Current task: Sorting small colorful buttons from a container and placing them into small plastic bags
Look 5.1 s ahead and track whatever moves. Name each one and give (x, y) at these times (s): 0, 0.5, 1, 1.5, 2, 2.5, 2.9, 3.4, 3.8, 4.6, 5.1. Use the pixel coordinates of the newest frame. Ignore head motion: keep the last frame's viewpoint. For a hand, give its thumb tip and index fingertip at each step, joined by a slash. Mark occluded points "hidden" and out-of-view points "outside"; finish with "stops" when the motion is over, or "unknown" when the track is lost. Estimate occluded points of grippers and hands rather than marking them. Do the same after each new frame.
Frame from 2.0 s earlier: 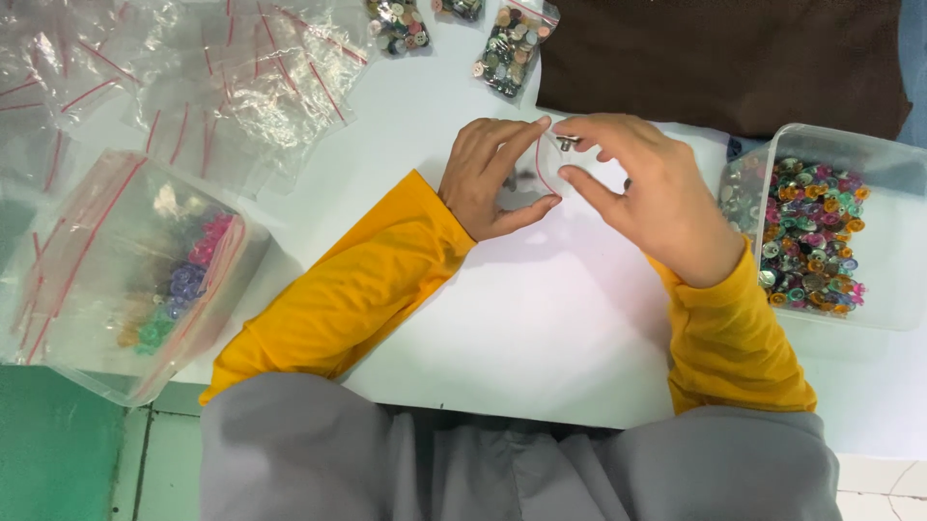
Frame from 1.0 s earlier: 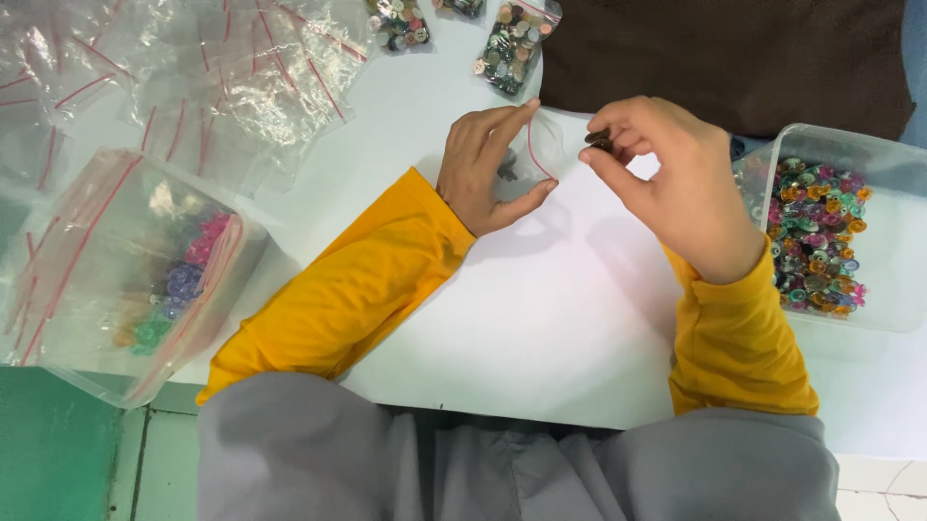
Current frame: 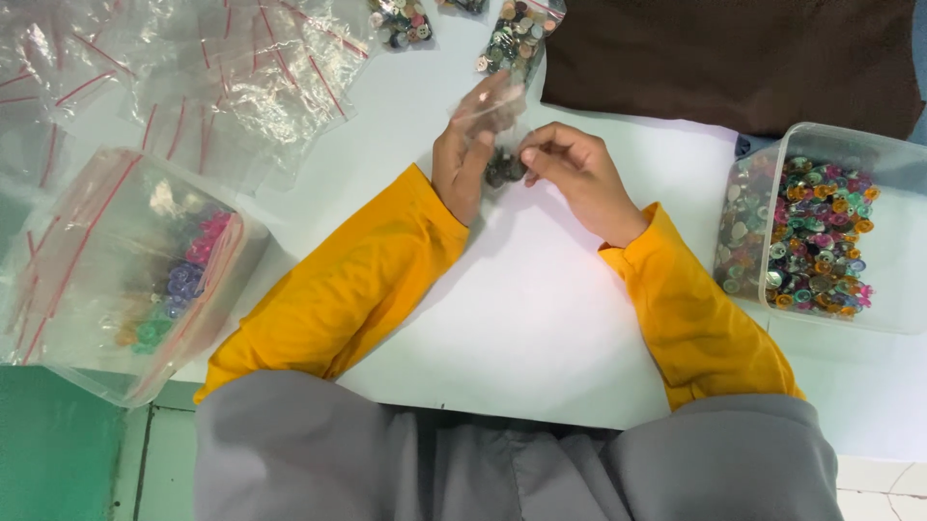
small zip bag of dark metallic buttons: (500, 142) (551, 117) (551, 120) (557, 102) (557, 112) (554, 116) (558, 117) (557, 124) (553, 130) (533, 154) (526, 163)
left hand: (488, 130)/(504, 85) (535, 132)/(536, 126) (529, 126)/(532, 125) (537, 144)/(527, 133) (535, 145)/(534, 133) (534, 137)/(529, 132) (538, 142)/(534, 124) (533, 133)/(520, 142) (524, 136)/(527, 136) (525, 136)/(522, 140) (520, 121)/(519, 124)
right hand: (524, 156)/(523, 156) (542, 138)/(542, 123) (541, 131)/(538, 121) (567, 125)/(560, 111) (558, 128)/(559, 121) (556, 128)/(556, 120) (558, 129)/(556, 130) (548, 135)/(545, 132) (561, 128)/(556, 121) (554, 134)/(547, 126) (556, 123)/(553, 131)

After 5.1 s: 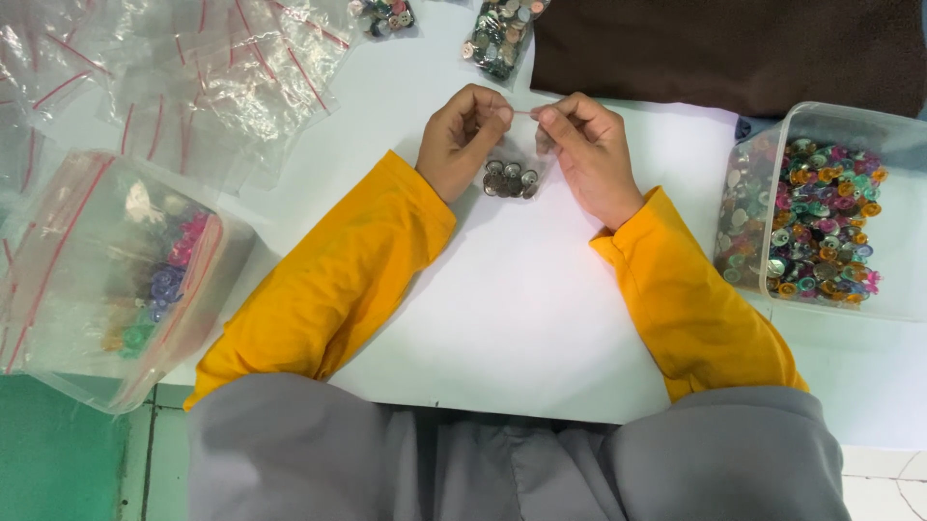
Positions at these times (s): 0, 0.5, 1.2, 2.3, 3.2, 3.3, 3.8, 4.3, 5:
small zip bag of dark metallic buttons: (516, 156) (519, 151) (518, 160) (537, 105) (493, 137) (455, 147) (158, 263) (152, 299) (119, 332)
left hand: (508, 113)/(506, 116) (498, 109)/(491, 124) (513, 122)/(501, 132) (522, 138)/(515, 106) (454, 167)/(450, 166) (407, 197)/(396, 196) (26, 386)/(7, 395) (58, 390)/(40, 396) outside
right hand: (545, 115)/(543, 122) (556, 107)/(565, 120) (540, 124)/(545, 130) (539, 122)/(538, 123) (469, 174)/(467, 164) (417, 201)/(415, 188) (33, 357)/(20, 341) (43, 358)/(29, 351) outside

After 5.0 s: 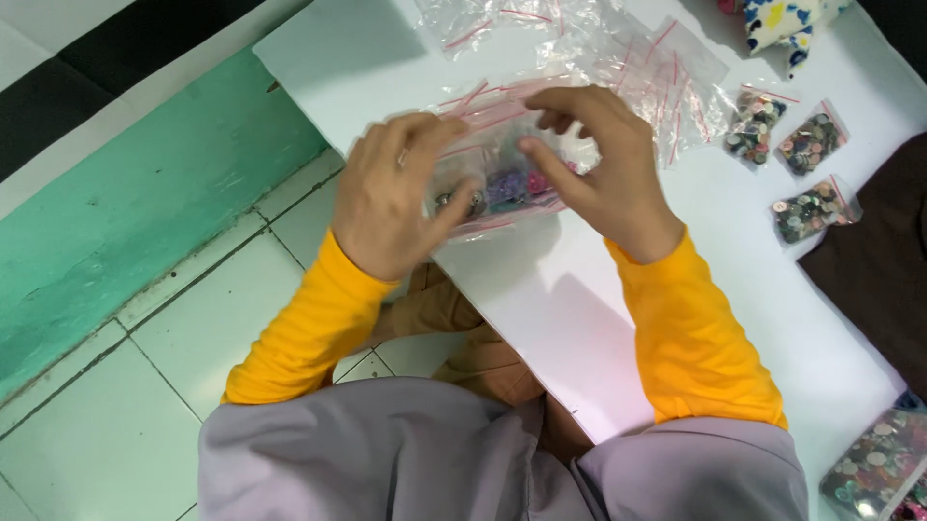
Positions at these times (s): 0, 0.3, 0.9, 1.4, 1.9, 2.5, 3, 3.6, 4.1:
left hand: (469, 176)/(465, 121) (587, 265)/(600, 237) (747, 307)/(765, 283) outside (877, 481)/outside outside outside (901, 470)/(918, 472) (885, 461)/(889, 462)
right hand: (517, 141)/(526, 101) (626, 194)/(635, 184) (773, 315)/(788, 289) outside outside outside outside outside outside

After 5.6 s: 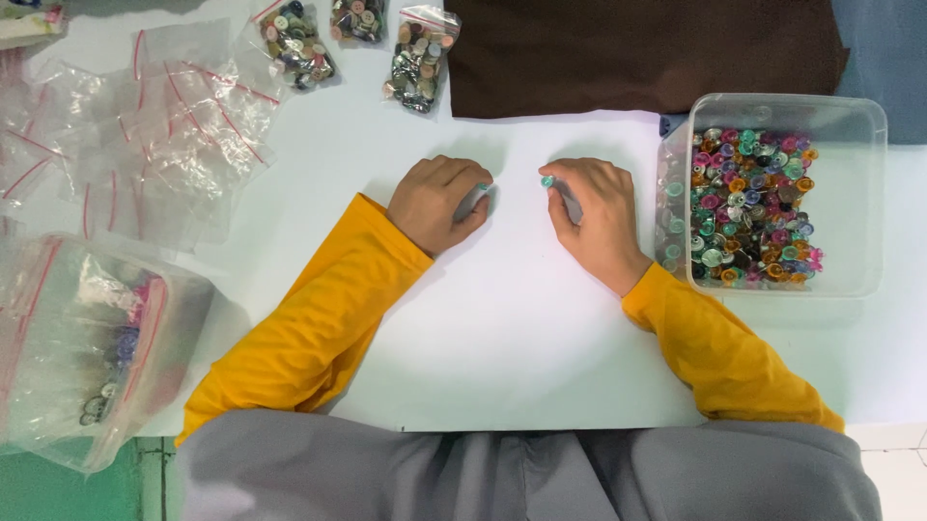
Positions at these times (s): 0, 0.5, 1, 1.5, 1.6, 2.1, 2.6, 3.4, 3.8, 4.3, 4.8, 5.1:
translucent teal button: (482, 188) (483, 183) (498, 184) (503, 186) (505, 186) (510, 183) (510, 183) hidden hidden hidden (499, 180) (507, 178)
translucent teal button: (547, 181) (551, 179) (565, 179) stops
translucent teal button: hidden hidden hidden hidden hidden hidden hidden (521, 159) (381, 178) (377, 185) stops
translucent teal button: hidden hidden hidden hidden hidden hidden hidden hidden (441, 204) (454, 179) stops
left hand: (490, 198)/(486, 180) (482, 193)/(491, 170) (493, 193)/(501, 169) (500, 195)/(508, 171) (503, 201)/(509, 172) (712, 242)/(741, 212) (689, 204)/(680, 214) (526, 163)/(537, 146) (386, 183)/(388, 169) (384, 196)/(389, 177) (390, 195)/(392, 179) (392, 198)/(391, 177)
right hand: (552, 186)/(542, 170) (550, 186)/(543, 168) (566, 190)/(563, 171) (574, 195)/(570, 176) (574, 202)/(573, 182) (748, 233)/(746, 206) (737, 224)/(746, 211) (712, 219)/(722, 213) (431, 215)/(431, 206) (439, 189)/(437, 178) (482, 190)/(484, 167) (502, 187)/(504, 179)

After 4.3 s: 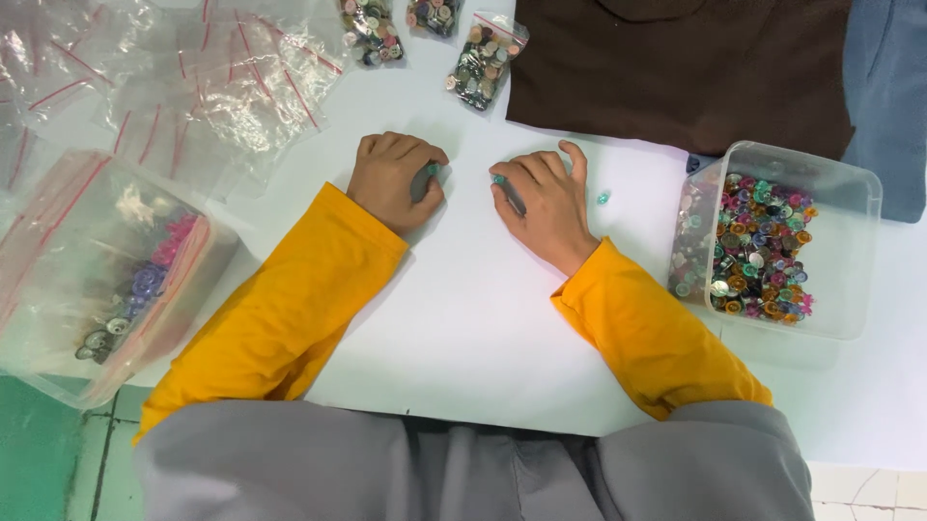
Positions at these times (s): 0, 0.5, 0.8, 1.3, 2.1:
translucent teal button: (432, 169) (438, 172) (438, 172) (440, 173) (471, 181)
left hand: (434, 182)/(442, 164) (441, 181)/(444, 166) (442, 184)/(445, 165) (450, 184)/(448, 160) (765, 280)/(839, 245)
right hand: (493, 183)/(493, 172) (532, 191)/(542, 169) (549, 192)/(555, 184) (553, 196)/(564, 182) (759, 312)/(790, 256)

